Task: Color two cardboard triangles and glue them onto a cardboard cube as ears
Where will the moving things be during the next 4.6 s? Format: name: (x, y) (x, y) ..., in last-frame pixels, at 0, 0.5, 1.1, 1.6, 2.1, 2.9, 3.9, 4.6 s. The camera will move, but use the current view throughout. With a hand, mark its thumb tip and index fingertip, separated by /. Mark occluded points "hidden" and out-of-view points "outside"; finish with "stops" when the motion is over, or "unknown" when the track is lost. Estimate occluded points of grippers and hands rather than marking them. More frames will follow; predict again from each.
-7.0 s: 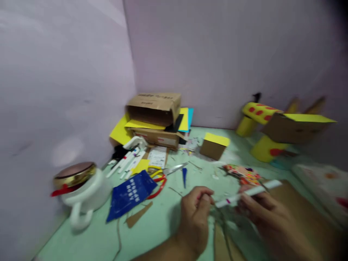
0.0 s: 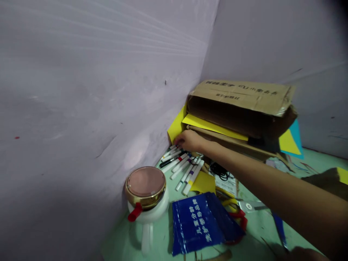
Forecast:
white marker with yellow band: (171, 152) (170, 157) outside hidden hidden hidden hidden hidden
right hand: (173, 146)/(172, 143) (172, 155)/(170, 151) outside unknown

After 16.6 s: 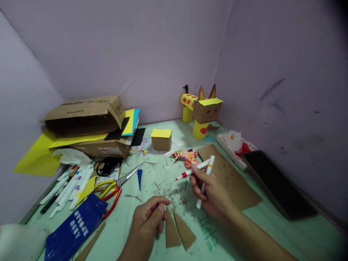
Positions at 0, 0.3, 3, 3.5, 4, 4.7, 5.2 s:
white marker with yellow band: (206, 181) hidden (175, 175) stops
white marker with red band: (193, 170) (203, 180) (213, 185) (209, 186) (202, 189) (199, 195) (198, 198)
left hand: (167, 202)/(170, 206) (166, 215)/(172, 223) unknown
right hand: (190, 164)/(187, 168) (185, 172)/(183, 165) (206, 179)/(202, 184) (203, 182)/(200, 187) (193, 186)/(192, 192) (185, 193)/(183, 199) (183, 198)/(180, 200)

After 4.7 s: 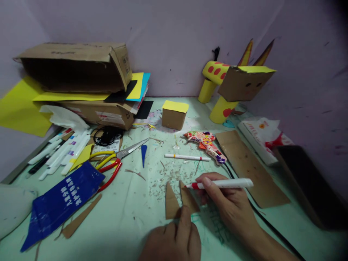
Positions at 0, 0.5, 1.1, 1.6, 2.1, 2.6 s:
white marker with red band: (219, 184) (218, 188) (216, 188) (215, 188) (215, 187) (214, 190)
right hand: (201, 179)/(196, 185) (198, 185)/(193, 185) (195, 186)/(191, 189) (195, 187)/(190, 185) (194, 186)/(190, 185) (194, 187)/(191, 196)

